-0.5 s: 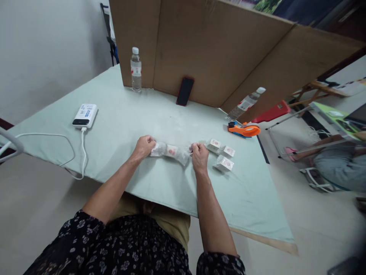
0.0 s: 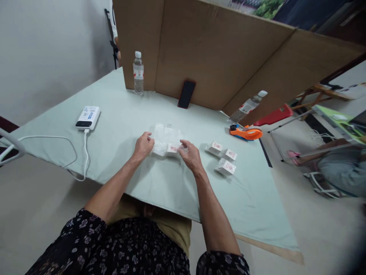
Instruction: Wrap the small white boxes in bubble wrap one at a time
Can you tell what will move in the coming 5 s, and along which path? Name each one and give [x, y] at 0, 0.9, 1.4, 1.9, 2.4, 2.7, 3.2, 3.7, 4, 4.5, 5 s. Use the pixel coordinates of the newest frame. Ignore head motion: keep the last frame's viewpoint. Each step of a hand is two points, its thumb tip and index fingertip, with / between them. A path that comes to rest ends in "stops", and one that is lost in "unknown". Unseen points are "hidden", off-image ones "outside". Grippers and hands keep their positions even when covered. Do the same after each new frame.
small white box with red logo: [173, 150] [173, 151] [203, 170] [205, 171] [226, 187] [244, 196] stops
clear bubble wrap sheet: [166, 141] [166, 147] [170, 151] [163, 143] [142, 126] [143, 125] [141, 127] stops
small white box with red logo: [226, 167] [226, 167] [226, 167] [226, 167] [226, 167] [226, 167] [226, 170] [178, 176] [178, 172] [174, 178] [174, 172]
clear bubble wrap sheet: [225, 168] [225, 168] [225, 168] [225, 168] [225, 168] [225, 168] [224, 171] [179, 174] [178, 172] [177, 169] [176, 164]
left hand: [153, 140]/[153, 135] [158, 166]/[164, 162] [152, 150]/[150, 143] [148, 135]/[152, 130] [129, 122]/[127, 118] [142, 139]/[143, 133] [166, 160]/[169, 155] [183, 177]/[175, 155] [179, 179]/[178, 152] [178, 159]/[178, 154] [177, 149]/[173, 156]
right hand: [177, 150]/[177, 142] [171, 154]/[171, 143] [198, 173]/[201, 164] [201, 174]/[204, 166] [221, 190]/[227, 181] [242, 196]/[247, 189] [225, 175]/[230, 168] [185, 182]/[192, 168] [184, 161]/[182, 162] [184, 140]/[184, 144] [181, 161]/[185, 159]

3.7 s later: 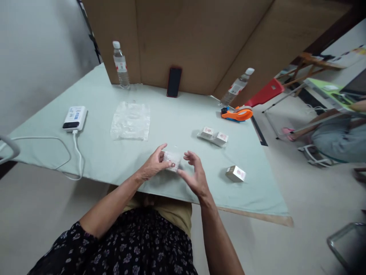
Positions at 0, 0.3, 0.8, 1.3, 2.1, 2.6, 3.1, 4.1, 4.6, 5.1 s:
small white box with red logo: [172, 163] [171, 159] [167, 165] [167, 160] [170, 154] [169, 155] [170, 153] [218, 166] stops
clear bubble wrap sheet: [172, 160] [171, 159] [169, 157] [168, 152] [171, 149] [166, 154] [166, 147] [138, 136] [129, 127] [126, 128]
left hand: [175, 162]/[167, 144] [172, 165]/[169, 141] [169, 146]/[170, 142] [167, 137]/[165, 144] [154, 140]/[153, 141] [153, 143]/[153, 147] [152, 137]/[154, 140] [130, 127]/[130, 119] [132, 137]/[133, 130] [131, 135]/[134, 130]
right hand: [178, 168]/[184, 153] [175, 147]/[175, 149] [173, 127]/[174, 131] [173, 148]/[176, 146] [191, 142]/[193, 139] [174, 184]/[170, 187] [169, 158]/[169, 146] [227, 167]/[234, 159] unknown

